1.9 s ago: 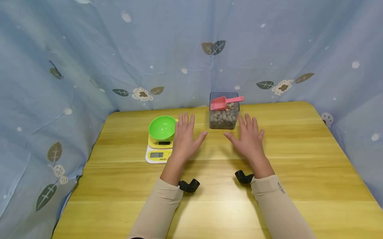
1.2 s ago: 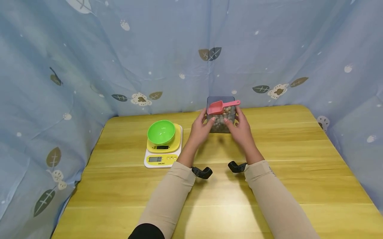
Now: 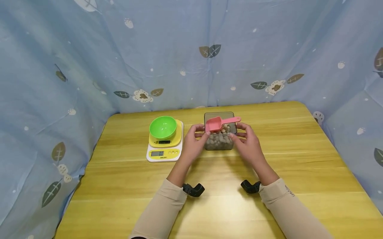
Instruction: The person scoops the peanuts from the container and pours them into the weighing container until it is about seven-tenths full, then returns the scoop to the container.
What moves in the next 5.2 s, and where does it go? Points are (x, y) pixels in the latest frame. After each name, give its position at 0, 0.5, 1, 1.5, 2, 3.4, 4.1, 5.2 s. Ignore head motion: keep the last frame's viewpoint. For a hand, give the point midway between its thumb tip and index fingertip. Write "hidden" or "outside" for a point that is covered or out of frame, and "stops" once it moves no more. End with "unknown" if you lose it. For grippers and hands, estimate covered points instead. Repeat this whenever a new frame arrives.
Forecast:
pink plastic scoop: (218, 123) (217, 124) (220, 122) (225, 119) (224, 123) (225, 124) (226, 122) (191, 115)
right hand: (232, 128) (222, 122) (225, 125) (229, 119) (228, 124) (230, 123) (232, 122) (195, 115)

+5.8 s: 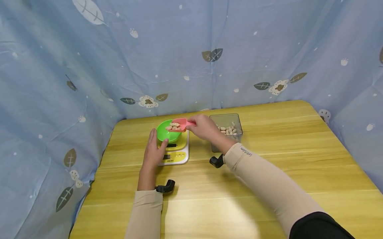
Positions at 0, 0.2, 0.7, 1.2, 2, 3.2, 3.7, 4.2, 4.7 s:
pink plastic scoop: (181, 125) (182, 126) (180, 128) (181, 128) (206, 115) (231, 123) (225, 127) (224, 126) (227, 123)
right hand: (184, 125) (184, 126) (183, 129) (185, 126) (208, 116) (233, 120) (226, 123) (226, 128) (228, 122)

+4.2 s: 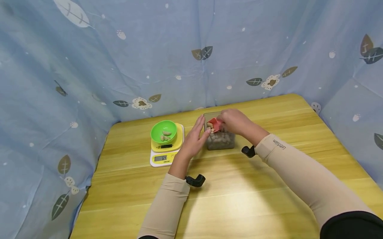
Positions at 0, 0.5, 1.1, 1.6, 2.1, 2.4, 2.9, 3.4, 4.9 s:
pink plastic scoop: (217, 124) (220, 121) (223, 120) (224, 120) (225, 117) (223, 113) (207, 111) (186, 117) (171, 127)
right hand: (219, 126) (222, 119) (225, 119) (228, 119) (230, 116) (227, 112) (211, 110) (188, 116) (174, 125)

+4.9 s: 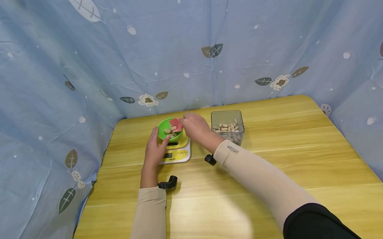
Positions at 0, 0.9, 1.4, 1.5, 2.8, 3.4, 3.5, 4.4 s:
pink plastic scoop: (178, 125) (198, 113) (227, 111) (230, 112) (226, 126) stops
left hand: (160, 130) (163, 127) (185, 124) (191, 123) (215, 123) stops
right hand: (181, 123) (202, 113) (232, 112) (234, 113) (229, 128) (230, 127) stops

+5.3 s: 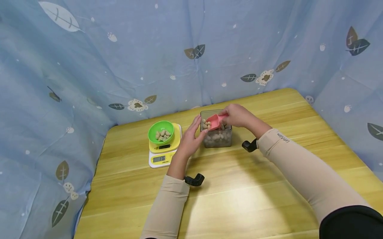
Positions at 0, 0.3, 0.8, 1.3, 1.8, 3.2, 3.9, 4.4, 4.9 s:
pink plastic scoop: (215, 121) (215, 116) (213, 121) (215, 119) (218, 115) (170, 120) (170, 124) (169, 124) (177, 118)
right hand: (218, 118) (217, 115) (214, 121) (220, 116) (222, 113) (172, 120) (174, 124) (173, 123) (178, 118)

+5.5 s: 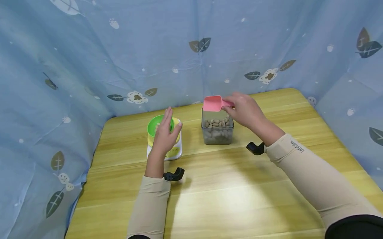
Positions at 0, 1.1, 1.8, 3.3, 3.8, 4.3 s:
pink plastic scoop: (215, 104) (225, 123) (215, 125) (221, 115) (211, 107) (176, 116)
left hand: (175, 115) (206, 118) (207, 118) (201, 116) (172, 118) (149, 127)
right hand: (220, 105) (229, 120) (219, 125) (226, 114) (215, 107) (179, 116)

